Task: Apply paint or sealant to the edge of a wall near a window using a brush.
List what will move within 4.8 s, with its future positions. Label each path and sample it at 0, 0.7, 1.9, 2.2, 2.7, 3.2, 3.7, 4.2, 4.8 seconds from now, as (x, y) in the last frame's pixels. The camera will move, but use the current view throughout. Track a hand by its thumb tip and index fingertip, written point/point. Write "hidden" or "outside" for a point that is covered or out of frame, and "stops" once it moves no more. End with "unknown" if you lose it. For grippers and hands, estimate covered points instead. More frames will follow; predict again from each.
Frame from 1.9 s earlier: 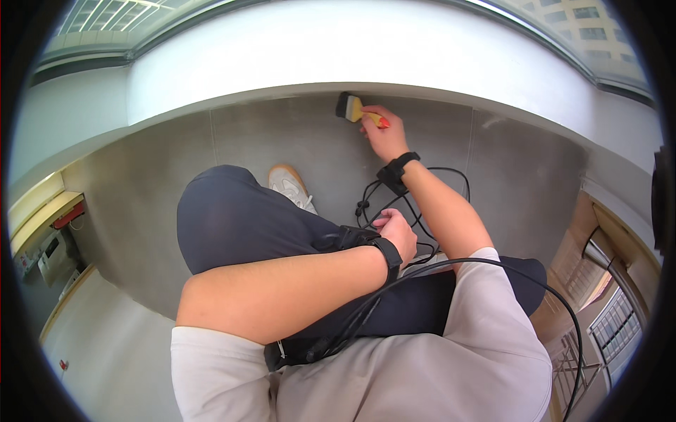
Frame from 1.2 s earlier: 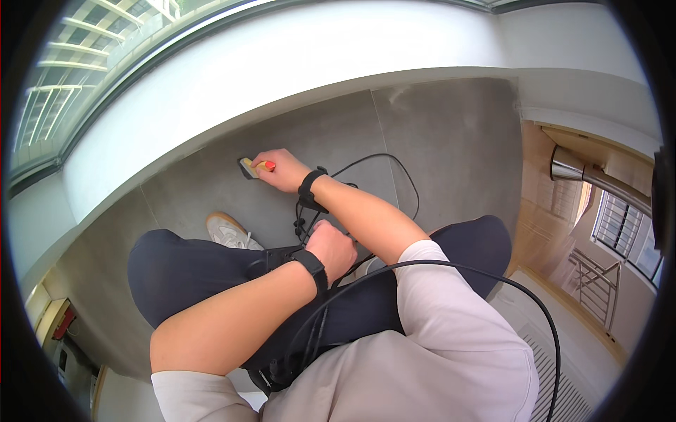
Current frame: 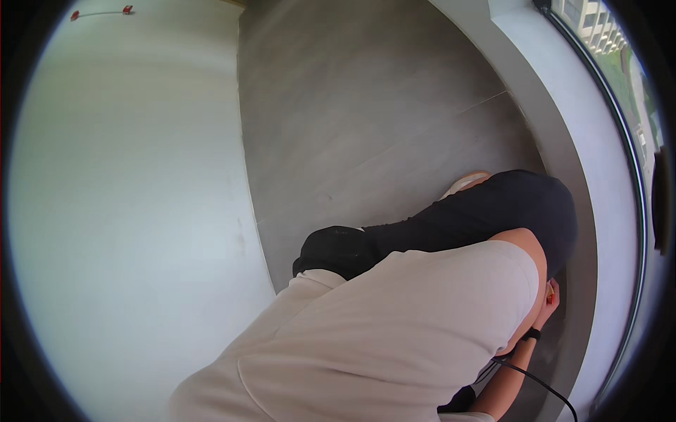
yellow-handled paintbrush with black bristles and red tip: (550, 292) (551, 258) (546, 343) (546, 348) (541, 369) (547, 380) (492, 386) (530, 417) outside
left hand: (471, 339)/(476, 335) (462, 339)/(462, 333) (444, 343)/(453, 332) (427, 332)/(434, 322) (428, 333)/(436, 322) (423, 327)/(430, 316) (426, 325)/(432, 315) (422, 327)/(431, 318) (515, 409)/(524, 408)
right hand: (549, 279)/(548, 273) (556, 265)/(553, 257) (547, 352)/(545, 343) (544, 356)/(545, 348) (539, 377)/(541, 370) (545, 386)/(547, 380) (493, 396)/(495, 388) (528, 416)/(530, 415) outside

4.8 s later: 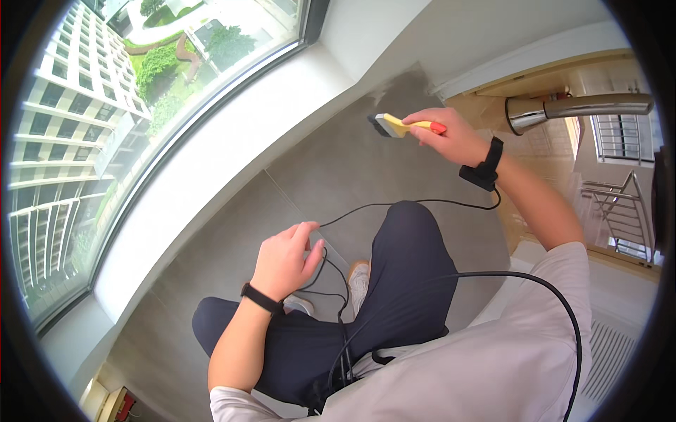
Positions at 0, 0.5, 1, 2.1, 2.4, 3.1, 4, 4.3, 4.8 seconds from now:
yellow-handled paintbrush with black bristles and red tip: (399, 127) (363, 153) (391, 91) (379, 159) (413, 77) (305, 164) (277, 179) (346, 121) (368, 120)
left hand: (317, 243)/(313, 229) (304, 231)/(296, 216) (339, 255)/(329, 247) (359, 247)/(350, 238) (359, 250)/(348, 241) (366, 241)/(354, 230) (351, 258)/(342, 251) (348, 255)/(340, 246) (355, 261)/(345, 253)
right hand: (413, 138)/(404, 132) (369, 145)/(365, 147) (398, 89)/(392, 89) (395, 150)/(389, 151) (415, 81)/(410, 79) (315, 159)/(308, 160) (287, 176)/(282, 178) (359, 119)/(352, 119) (381, 113)/(375, 115)

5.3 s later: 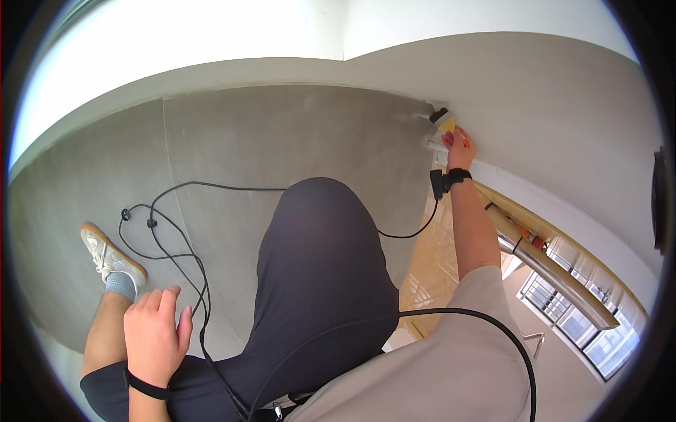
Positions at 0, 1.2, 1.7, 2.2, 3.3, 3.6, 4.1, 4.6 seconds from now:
yellow-handled paintbrush with black bristles and red tip: (448, 126) (367, 150) (300, 129) (430, 123) (400, 139) (426, 120) (437, 126) (437, 133)
left hand: (184, 313)/(176, 296) (187, 318)/(179, 302) (192, 315)/(182, 301) (192, 324)/(181, 311) (171, 284)/(164, 271) (169, 290)/(163, 279) (164, 301)/(160, 292) (162, 304)/(158, 295)
right hand: (454, 128)/(450, 124) (389, 150)/(383, 146) (328, 134)/(321, 128) (436, 126)/(433, 124) (412, 148)/(405, 142) (435, 125)/(433, 117) (448, 125)/(453, 119) (441, 133)/(450, 133)

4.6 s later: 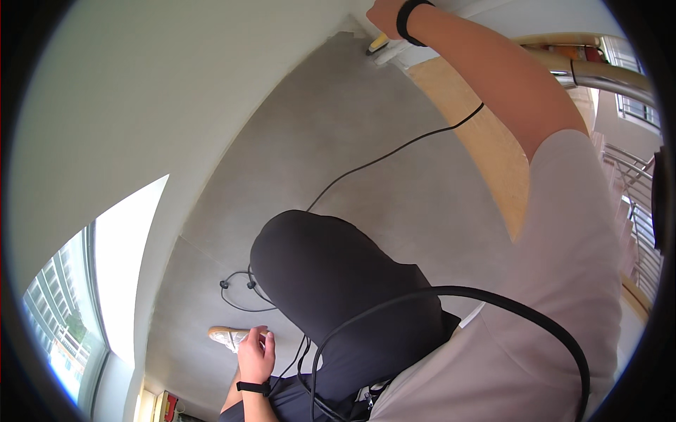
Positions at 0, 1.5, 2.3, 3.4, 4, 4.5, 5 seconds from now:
yellow-handled paintbrush with black bristles and red tip: (380, 42) (375, 39) (347, 28) (141, 294) (82, 276) (82, 300) (121, 297)
left hand: (271, 336)/(267, 331) (271, 331)/(266, 325) (269, 327)/(262, 323) (246, 316)/(235, 313) (229, 333)/(220, 326) (228, 330)/(224, 325) (233, 329)/(228, 325)
right hand: (381, 40)/(392, 29) (390, 26)/(388, 24) (357, 27)/(364, 26) (170, 301)/(144, 298) (96, 286)/(77, 289) (101, 314)/(82, 314) (140, 306)/(124, 300)

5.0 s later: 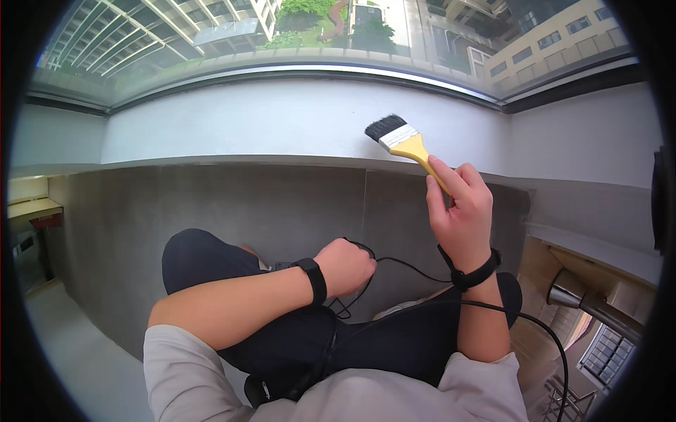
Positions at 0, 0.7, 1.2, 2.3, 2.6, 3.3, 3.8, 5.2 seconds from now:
yellow-handled paintbrush with black bristles and red tip: (411, 149) (408, 165) (413, 163) (392, 172) (402, 170) (403, 164) (401, 157) (398, 150)
left hand: (361, 277)/(356, 270) (365, 279)/(359, 273) (367, 280)/(362, 274) (368, 287)/(362, 282) (370, 290)/(366, 282) (366, 288)/(363, 284) stops
right hand: (432, 182)/(432, 160) (425, 190)/(424, 173) (422, 193)/(422, 179) (412, 196)/(412, 180) (421, 191)/(420, 176) (419, 185)/(417, 173) (420, 181)/(419, 166) (415, 173)/(414, 155)

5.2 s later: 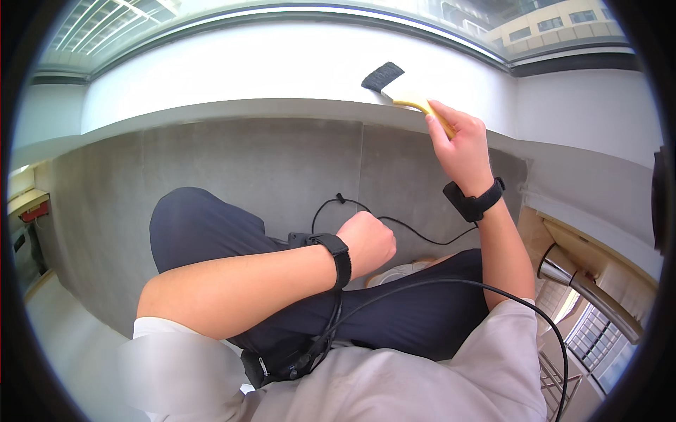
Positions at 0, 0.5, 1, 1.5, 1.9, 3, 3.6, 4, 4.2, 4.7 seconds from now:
yellow-handled paintbrush with black bristles and red tip: (409, 97) (393, 106) (380, 109) (395, 90) (372, 108) (374, 97) (351, 102) (359, 75) (340, 93) (350, 81)
right hand: (427, 123)/(425, 104) (417, 125)/(415, 108) (411, 125)/(409, 113) (412, 114)/(411, 101) (402, 125)/(398, 109) (397, 120)/(392, 101) (377, 124)/(371, 109) (376, 101)/(372, 82) stops

